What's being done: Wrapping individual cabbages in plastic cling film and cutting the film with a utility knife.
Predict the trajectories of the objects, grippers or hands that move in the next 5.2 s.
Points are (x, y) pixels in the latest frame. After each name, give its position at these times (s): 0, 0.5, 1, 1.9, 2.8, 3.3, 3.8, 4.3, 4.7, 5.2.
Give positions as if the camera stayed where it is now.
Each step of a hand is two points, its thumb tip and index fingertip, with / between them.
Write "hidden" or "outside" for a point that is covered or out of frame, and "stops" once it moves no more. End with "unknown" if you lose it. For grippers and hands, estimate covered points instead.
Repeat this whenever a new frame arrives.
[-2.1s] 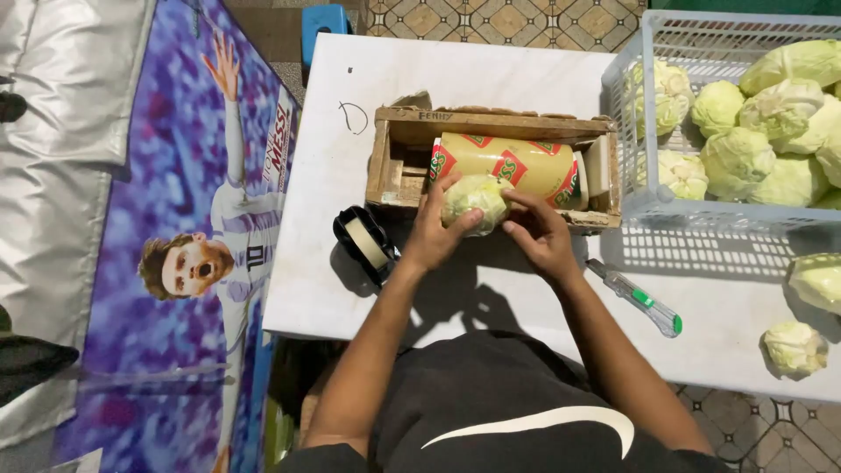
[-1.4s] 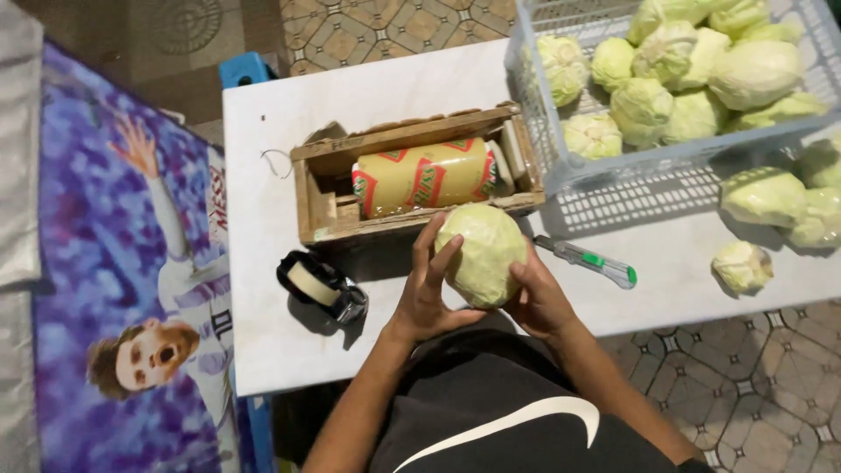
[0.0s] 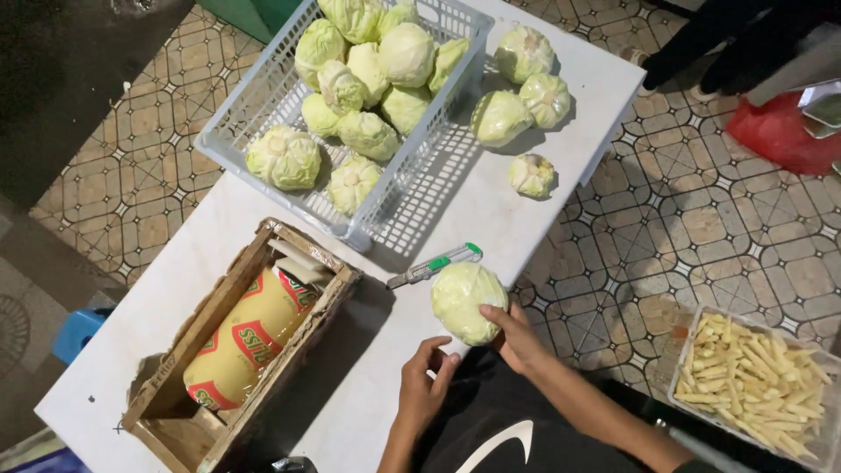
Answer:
large round wrapped cabbage: (469, 302) (497, 246) (585, 86) (586, 63) (584, 62) (584, 62) (584, 62) (584, 62) hidden hidden
pale oval cabbage: (406, 55) (406, 55) (406, 55) (406, 55) (406, 55) (402, 59) (391, 51) (357, 250) (346, 366) (333, 390)
small wrapped cabbage: (544, 100) (544, 100) (544, 100) (574, 103) (557, 110) (557, 110) (557, 110) (557, 110) (557, 110) hidden
left hand: (455, 357)/(450, 342) (487, 262)/(456, 237) (583, 148)/(549, 117) (575, 119)/(566, 91) (433, 50)/(413, 30) (422, 58)/(385, 65) (406, 57)/(371, 72) (369, 272)/(348, 277) (304, 391)/(319, 390) (333, 401)/(303, 402)
right hand: (482, 308)/(478, 286) (513, 247)/(515, 224) (596, 74)/(609, 82) (613, 47)/(604, 67) (465, 21)/outside (398, 54)/(409, 20) (399, 55)/(404, 8) (367, 244)/(352, 209) (366, 382)/(321, 361) (339, 408)/(312, 404)

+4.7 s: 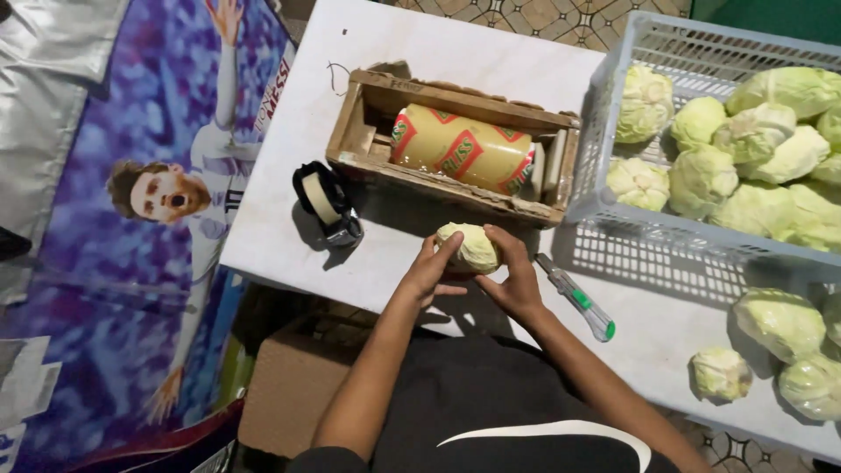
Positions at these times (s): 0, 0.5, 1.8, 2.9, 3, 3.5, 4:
pale oval cabbage: (468, 248) (434, 241) (420, 245) stops
left hand: (465, 228)/(445, 234) (441, 250)/(418, 220) (406, 133)/(373, 144) (403, 147)/(396, 156) (403, 146)/(395, 156) stops
right hand: (473, 275)/(487, 230) (444, 260)/(445, 236) (503, 183)/(505, 181) (399, 160)/(414, 150) (401, 158)/(414, 149) (429, 159)/(437, 160) (444, 167)/(453, 157)

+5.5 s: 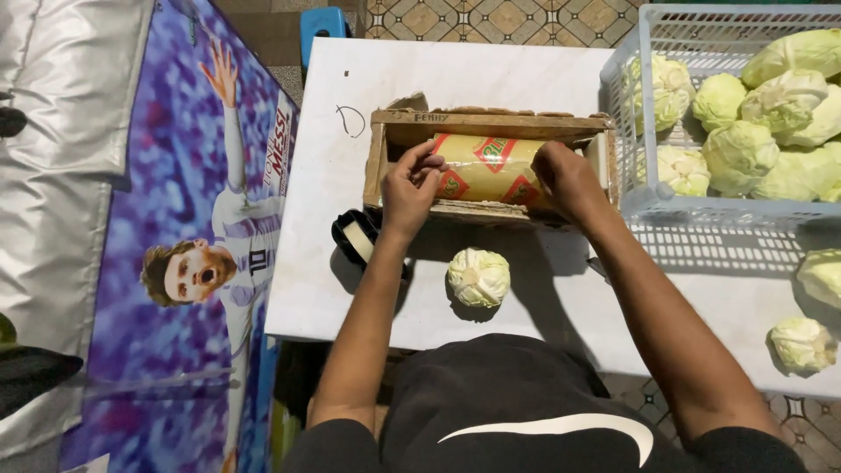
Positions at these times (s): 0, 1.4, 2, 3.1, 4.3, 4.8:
pale oval cabbage: (478, 277) (478, 277) (478, 277) (478, 277) (505, 249) (499, 208)
left hand: (434, 173)/(433, 143) (441, 172)/(441, 175) (441, 175)/(448, 174) (547, 200)/(542, 196) (564, 167)/(549, 172) (565, 153)/(539, 162)
right hand: (540, 173)/(542, 167) (540, 184)/(544, 172) (547, 176)/(545, 183) (542, 195)/(549, 195) (551, 232)/(502, 226) (528, 203)/(506, 192)

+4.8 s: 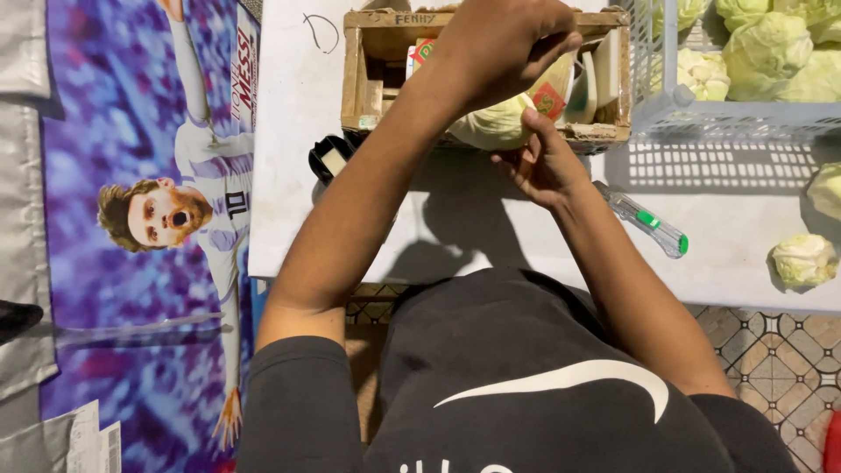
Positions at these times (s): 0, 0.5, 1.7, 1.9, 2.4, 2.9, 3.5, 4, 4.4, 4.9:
pale oval cabbage: (491, 121) (497, 105) (496, 95) (494, 97) (502, 102) (503, 131) (506, 129) (506, 140) (505, 142) (502, 151)
left hand: (572, 36)/(540, 51) (585, 7)/(549, 25) (520, 158)/(520, 155) (513, 155)/(521, 146) (472, 199)/(472, 188) (486, 93)/(497, 130) (502, 136)/(496, 121) (497, 171)/(487, 114) (497, 184)/(494, 108) (491, 187)/(498, 122)
right hand: (525, 113)/(499, 105) (532, 84)/(507, 83) (539, 69)/(494, 91) (531, 74)/(501, 94) (519, 101)/(517, 83) (505, 164)/(527, 99) (550, 179)/(537, 175) (556, 165)/(502, 183) (589, 131)/(506, 160) (550, 126)/(505, 155)

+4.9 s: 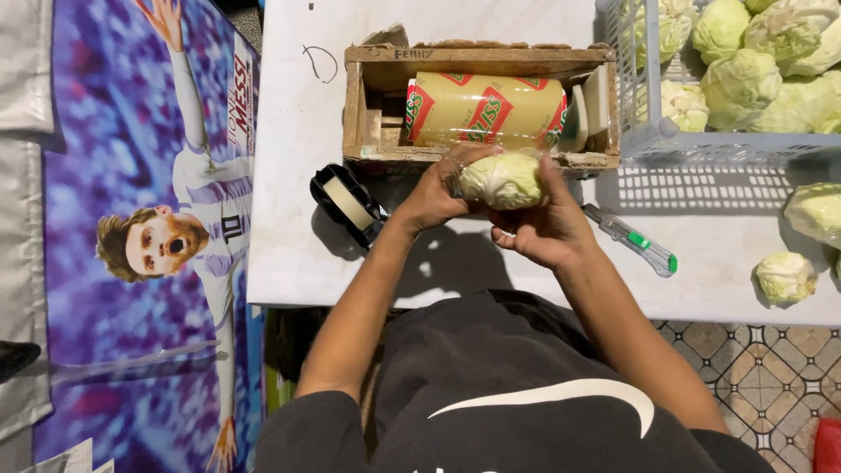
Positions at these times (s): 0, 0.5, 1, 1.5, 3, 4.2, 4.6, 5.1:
pale oval cabbage: (502, 180) (502, 179) (498, 189) (494, 202) (481, 212) (466, 235) (493, 265) (522, 245)
green and grey utility knife: (632, 239) (632, 239) (632, 239) (632, 239) (519, 168) (659, 175) (642, 243) (646, 247)
left hand: (491, 213)/(497, 151) (480, 209)/(454, 150) (463, 185)/(474, 177) (493, 205)/(479, 190) (478, 222)/(473, 199) (462, 246)/(459, 218) (486, 285)/(491, 235) (530, 272)/(517, 213)
right hand: (547, 156)/(502, 181) (529, 175)/(510, 176) (501, 212)/(523, 162) (497, 241)/(519, 181) (521, 180)/(508, 154) (684, 190)/(661, 162) (658, 259)/(648, 237) (571, 290)/(540, 250)

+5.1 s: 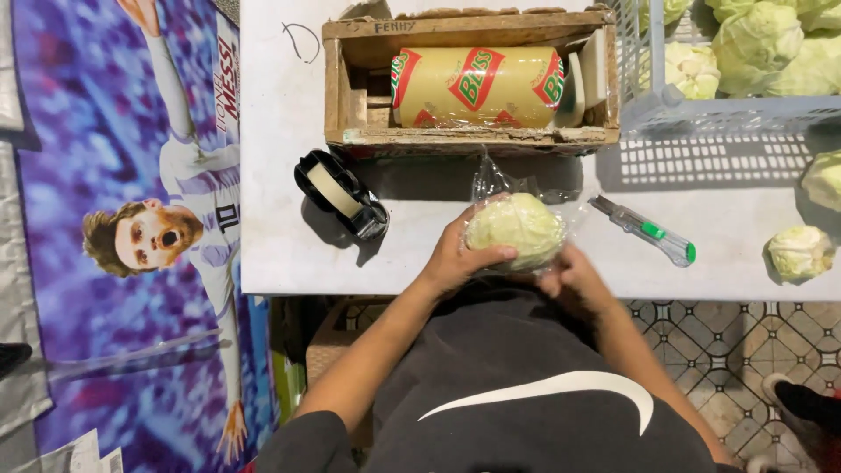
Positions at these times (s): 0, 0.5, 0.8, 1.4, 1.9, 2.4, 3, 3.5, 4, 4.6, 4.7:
pale oval cabbage: (514, 231) (530, 242) (535, 246) (532, 259) stops
left hand: (521, 260)/(507, 198) (500, 208)/(504, 201) (477, 196)/(490, 205) (496, 228)/(512, 220) (468, 199)/(473, 204) (488, 256)/(495, 213) (469, 223)/(487, 217) (483, 232)/(486, 236) (477, 209)/(497, 211) (479, 230)/(487, 224) (480, 212)/(487, 210)
right hand: (565, 277)/(535, 235) (537, 262)/(534, 220) (541, 270)/(541, 222) (534, 284)/(543, 228) (533, 286)/(547, 230) (532, 281)/(550, 226) (552, 274)/(535, 221) (565, 270)/(534, 223) (556, 283)/(541, 229) (538, 285)/(544, 226) (529, 279)/(544, 217)

